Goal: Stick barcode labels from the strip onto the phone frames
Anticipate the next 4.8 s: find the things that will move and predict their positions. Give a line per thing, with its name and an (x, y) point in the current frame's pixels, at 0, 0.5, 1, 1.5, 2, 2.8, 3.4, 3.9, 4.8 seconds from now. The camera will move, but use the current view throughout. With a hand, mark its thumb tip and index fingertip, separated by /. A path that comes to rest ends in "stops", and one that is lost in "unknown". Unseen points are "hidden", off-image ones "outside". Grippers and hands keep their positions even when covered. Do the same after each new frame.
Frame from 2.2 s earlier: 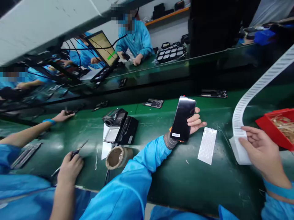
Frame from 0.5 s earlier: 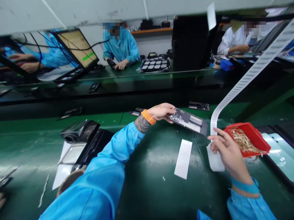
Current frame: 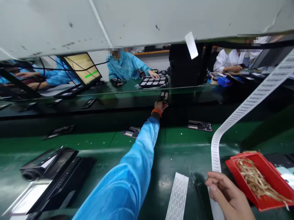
black phone frame: hidden (186, 182) (187, 185) (181, 184) (183, 191) (177, 191) (176, 176) (184, 199) (189, 182)
left hand: (165, 97)/(166, 98) (179, 149)/(184, 151) (186, 201)/(191, 168) (190, 171)/(189, 172) (193, 184)/(195, 181) (173, 152)/(186, 177) (162, 148)/(183, 162) (179, 160)/(194, 188) (166, 153)/(195, 161)
right hand: (210, 188)/(206, 178) (193, 181)/(191, 170) (193, 176)/(201, 196) (195, 187)/(189, 179) (193, 182)/(193, 185) (177, 187)/(173, 184) (240, 194)/(238, 197) (179, 185)/(178, 188) (224, 192)/(221, 175)

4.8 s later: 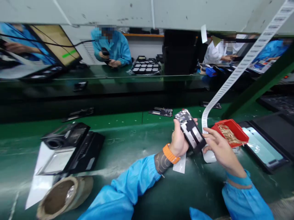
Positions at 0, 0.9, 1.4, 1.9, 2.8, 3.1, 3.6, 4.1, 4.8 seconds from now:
black phone frame: (190, 131) (147, 92) (138, 84) stops
black phone frame: (211, 105) (211, 105) (211, 105) (206, 111) (185, 135) (182, 137) (183, 140) (181, 137) (179, 136)
right hand: (211, 134)/(208, 129) (224, 126)/(218, 126) (223, 129)/(221, 129) (219, 130)/(216, 130) (193, 130)/(190, 127) (190, 134)/(187, 131) (190, 136)/(190, 138) (189, 136)/(186, 133) (191, 142)/(193, 147)

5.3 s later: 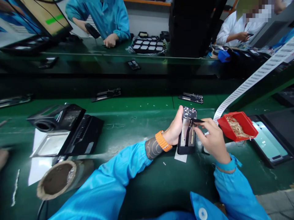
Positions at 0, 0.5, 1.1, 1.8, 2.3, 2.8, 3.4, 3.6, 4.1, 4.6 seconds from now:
black phone frame: (187, 131) (187, 131) (188, 133) (188, 132) (187, 132) (188, 134) (187, 126) stops
right hand: (197, 127)/(195, 125) (197, 133)/(198, 139) (196, 128)/(195, 129) (201, 130)/(202, 133) (188, 126)/(184, 126) (189, 126)/(188, 130) (247, 125)/(249, 131) (250, 125)/(251, 128) (213, 127)/(211, 124) (204, 129)/(204, 133)

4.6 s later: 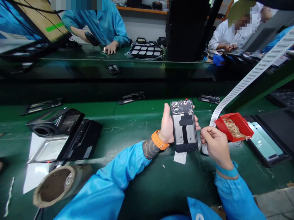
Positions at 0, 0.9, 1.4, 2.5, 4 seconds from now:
black phone frame: (184, 126) (175, 142) (178, 137) (184, 130) (208, 141)
left hand: (165, 103)/(195, 107) (193, 112)/(196, 126) (190, 111)/(191, 120) unknown
right hand: (201, 130)/(202, 134) (187, 131)/(191, 137) (185, 132)/(190, 132) (188, 141)/(183, 133) (224, 140)/(221, 138)

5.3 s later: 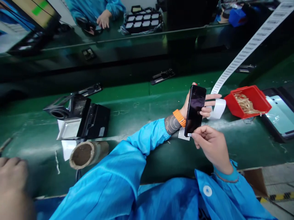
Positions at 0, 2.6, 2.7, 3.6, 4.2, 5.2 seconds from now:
black phone frame: (195, 111) (104, 35) stops
black phone frame: (246, 68) (257, 125) (227, 127) (192, 112) (189, 110) (189, 117)
long white barcode label strip: (239, 60) (252, 33) stops
left hand: (199, 86)/(223, 94) (275, 97)/(258, 105) (246, 99)/(249, 126) (194, 101)/(200, 101) (181, 93)/(200, 102) (181, 92)/(202, 97)
right hand: (191, 133)/(194, 137) outside unknown

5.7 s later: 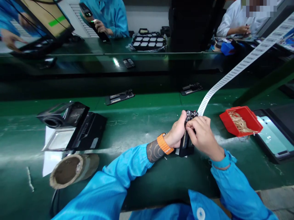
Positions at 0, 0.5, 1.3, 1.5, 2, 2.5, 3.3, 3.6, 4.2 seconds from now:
black phone frame: (187, 133) (187, 131) (182, 126) (185, 125) (188, 132) (187, 131) (177, 121) (189, 119) (194, 126)
long white barcode label strip: (234, 72) (234, 72) (234, 72) (234, 72) (234, 72) (234, 72) (234, 72) (234, 72) (249, 47)
left hand: (184, 109)/(197, 119) (184, 108)/(198, 118) (173, 103)/(195, 110) (176, 103)/(195, 111) (192, 132)/(199, 120) (186, 108)/(198, 117) (182, 104)/(188, 108) (199, 105)/(199, 113) (203, 111)/(212, 120)
right hand: (188, 128)/(188, 132) (188, 127)/(188, 129) (250, 122)/(250, 127) (247, 119)/(247, 117) (197, 120)/(205, 110) (195, 127)/(193, 127) (258, 121)/(258, 125) (244, 122)/(244, 120) (215, 122)/(217, 117)

